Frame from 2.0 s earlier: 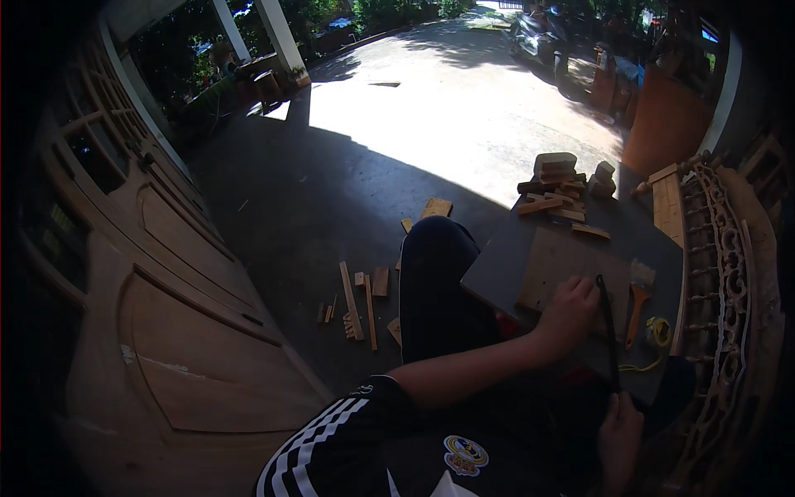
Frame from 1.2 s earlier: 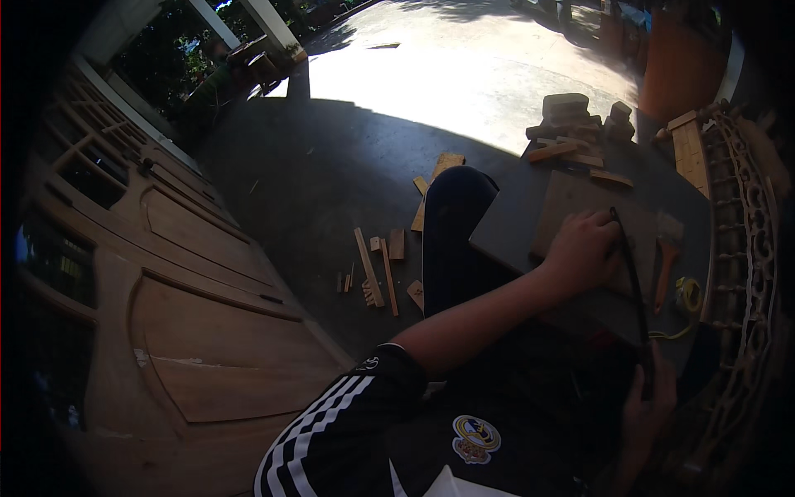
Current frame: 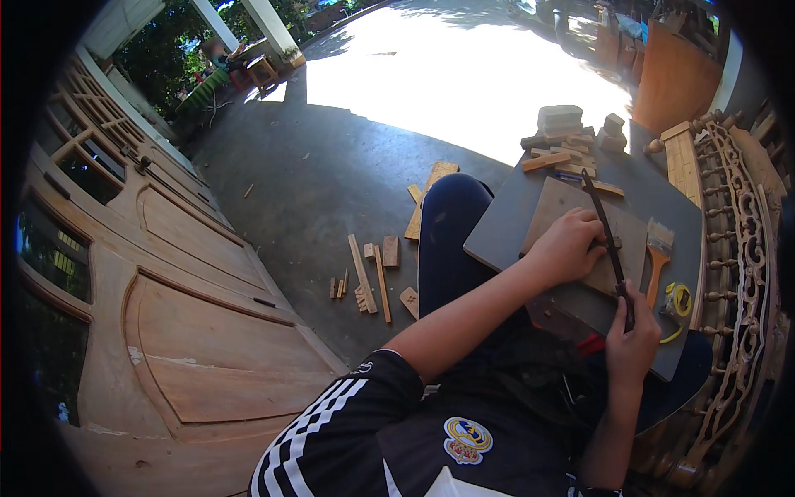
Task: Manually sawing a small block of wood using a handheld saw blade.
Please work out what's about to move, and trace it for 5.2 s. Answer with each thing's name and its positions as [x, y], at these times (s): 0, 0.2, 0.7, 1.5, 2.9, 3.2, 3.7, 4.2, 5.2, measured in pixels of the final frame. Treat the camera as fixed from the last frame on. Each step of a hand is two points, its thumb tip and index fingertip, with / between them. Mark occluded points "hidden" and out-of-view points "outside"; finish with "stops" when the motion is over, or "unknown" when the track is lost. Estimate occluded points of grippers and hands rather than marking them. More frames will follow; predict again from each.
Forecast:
dark handheld saw blade with handle: [611, 245] [622, 284] [613, 254] [615, 283] [618, 261] [613, 238] [616, 234] [615, 232] [612, 222]
right hand: [626, 305]/[629, 286] [629, 354]/[636, 335] [628, 316]/[632, 298] [625, 352]/[630, 335] [629, 325]/[633, 312] [622, 292]/[626, 277] [625, 295]/[630, 280] stops

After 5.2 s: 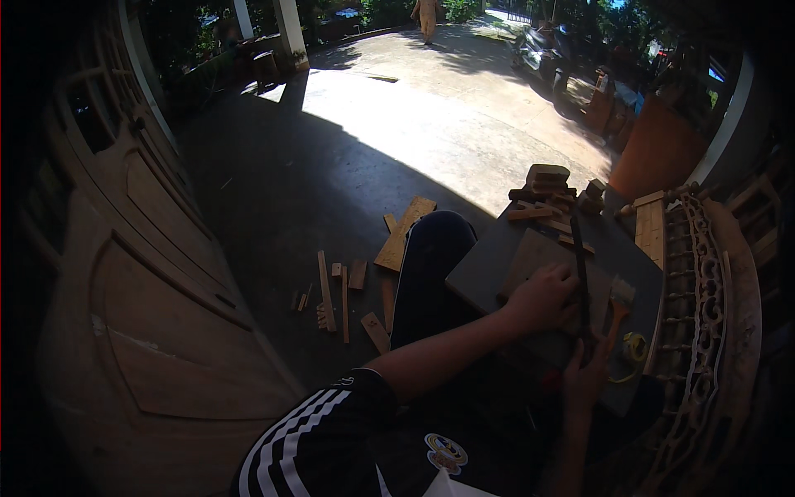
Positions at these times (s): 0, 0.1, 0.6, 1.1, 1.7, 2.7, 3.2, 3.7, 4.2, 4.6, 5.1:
dark handheld saw blade with handle: [581, 276] [581, 275] [581, 274] [579, 275] [583, 276] [588, 286] [588, 284] [587, 284] [584, 285] [576, 280] [570, 289]
left hand: [573, 309]/[575, 287] [573, 309]/[575, 288] [574, 310]/[575, 293] [573, 306]/[575, 290] [573, 310]/[578, 291] [574, 314]/[567, 297] [570, 309]/[571, 297] [567, 308]/[570, 299] [567, 312]/[569, 297] [556, 310]/[568, 291] [560, 310]/[560, 298]

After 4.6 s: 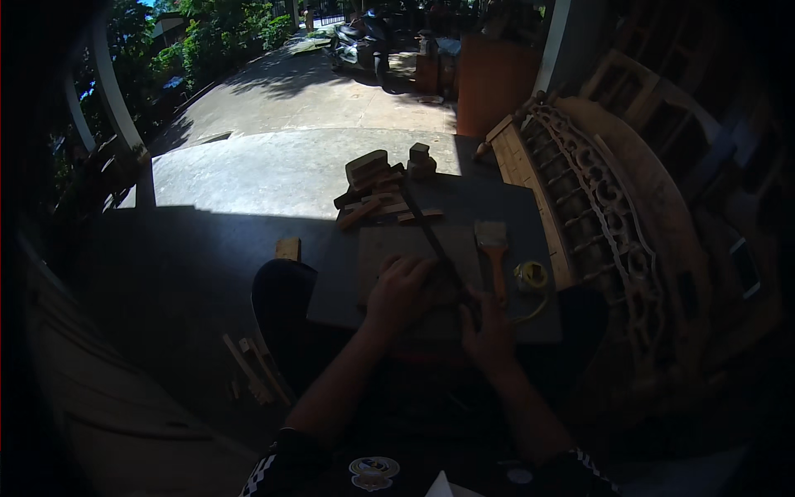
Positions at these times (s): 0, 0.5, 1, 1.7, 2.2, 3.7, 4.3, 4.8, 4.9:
dark handheld saw blade with handle: [439, 248] [436, 261] [434, 256] [439, 259] [445, 270] [454, 265] [453, 261] [457, 275] [438, 259]
left hand: [435, 285]/[437, 263] [438, 284]/[432, 273] [434, 282]/[429, 273] [440, 281]/[435, 274] [441, 280]/[436, 272] [453, 276]/[449, 271] [454, 278]/[450, 270] [443, 278]/[440, 267] [441, 279]/[439, 269]
right hand: [464, 309]/[471, 288] [460, 311]/[463, 291] [458, 302]/[459, 284] [460, 303]/[462, 287] [478, 320]/[478, 305] [491, 307]/[489, 293] [491, 303]/[492, 291] [487, 317]/[488, 304] [473, 300]/[474, 288]

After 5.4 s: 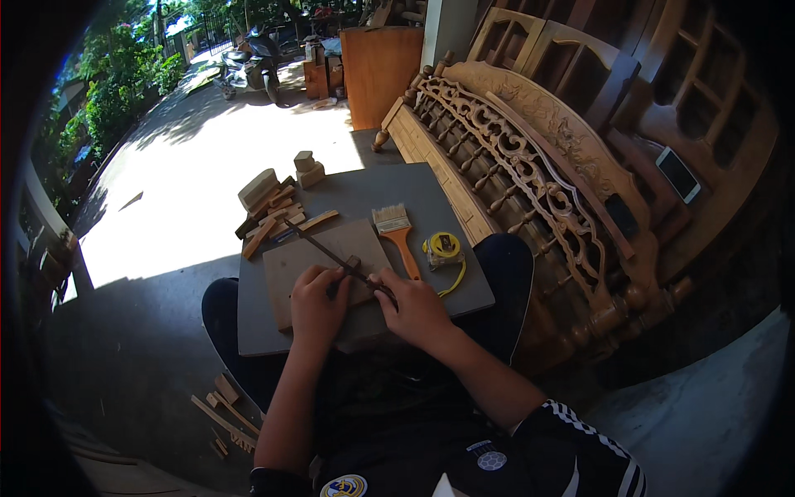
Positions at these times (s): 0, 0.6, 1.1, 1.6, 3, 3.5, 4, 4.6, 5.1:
dark handheld saw blade with handle: [338, 261] [333, 264] [329, 257] [327, 256] [331, 260] [338, 265] [360, 276] [338, 258] [377, 291]
right hand: [379, 293]/[377, 281] [369, 294]/[366, 277] [360, 291]/[359, 277] [358, 292]/[357, 280] [365, 299]/[363, 282] [370, 299]/[370, 282] [407, 312]/[408, 299] [378, 289]/[379, 278] [419, 323]/[421, 311]

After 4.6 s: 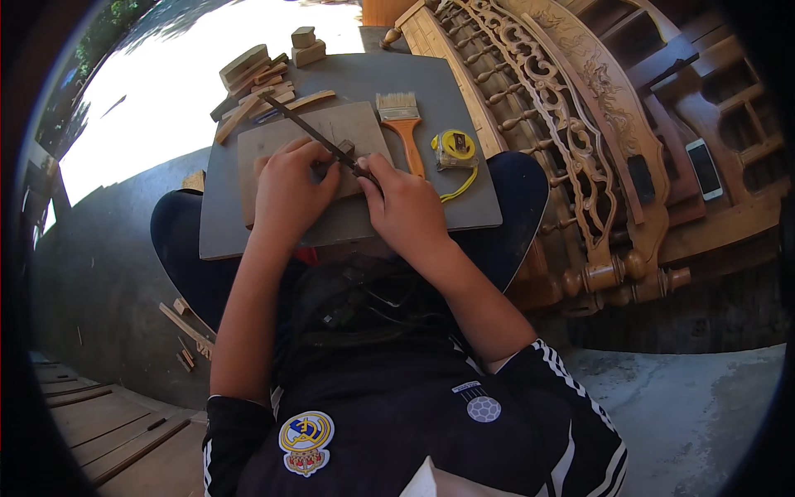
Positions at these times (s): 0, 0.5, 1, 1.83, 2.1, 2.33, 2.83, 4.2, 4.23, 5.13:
dark handheld saw blade with handle: [323, 140] [364, 184] [380, 192] [353, 167] [337, 150] [392, 196] [362, 175] [320, 147] [319, 148] [298, 133]
left hand: [335, 167]/[327, 165] [331, 172]/[327, 168] [335, 166]/[331, 161] [333, 169]/[328, 163] [331, 167]/[326, 164] [333, 169]/[329, 163] [332, 169]/[327, 162] [312, 161]/[304, 156] stops
right hand: [366, 183]/[369, 170] [407, 230]/[412, 216] [424, 240]/[426, 224] [407, 214]/[409, 197] [380, 199]/[384, 183] [437, 248]/[439, 230] [411, 221]/[417, 207] [360, 178]/[364, 165] [358, 176]/[361, 162] [336, 161]/[339, 148]

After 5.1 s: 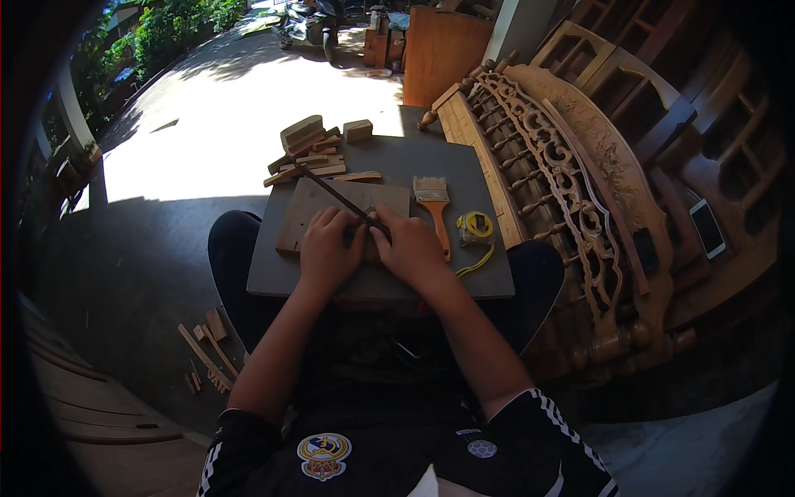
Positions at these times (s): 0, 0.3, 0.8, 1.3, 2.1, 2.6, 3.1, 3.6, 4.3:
dark handheld saw blade with handle: [345, 201] [343, 200] [348, 202] [354, 195] [373, 176] [359, 202] stops
left hand: [359, 229]/[352, 224] [358, 229]/[352, 224] [360, 228]/[353, 223] [376, 227]/[369, 224] [398, 225]/[393, 218] [375, 236]/[371, 224] [371, 239]/[367, 227] [369, 235]/[365, 224] [369, 228]/[363, 219]
right hand: [375, 231]/[379, 220] [374, 231]/[379, 220] [376, 232]/[380, 219] [393, 229]/[399, 220] [420, 216]/[425, 210] [393, 236]/[398, 224] [387, 237]/[393, 224] [387, 236]/[392, 222] [385, 231]/[388, 214]

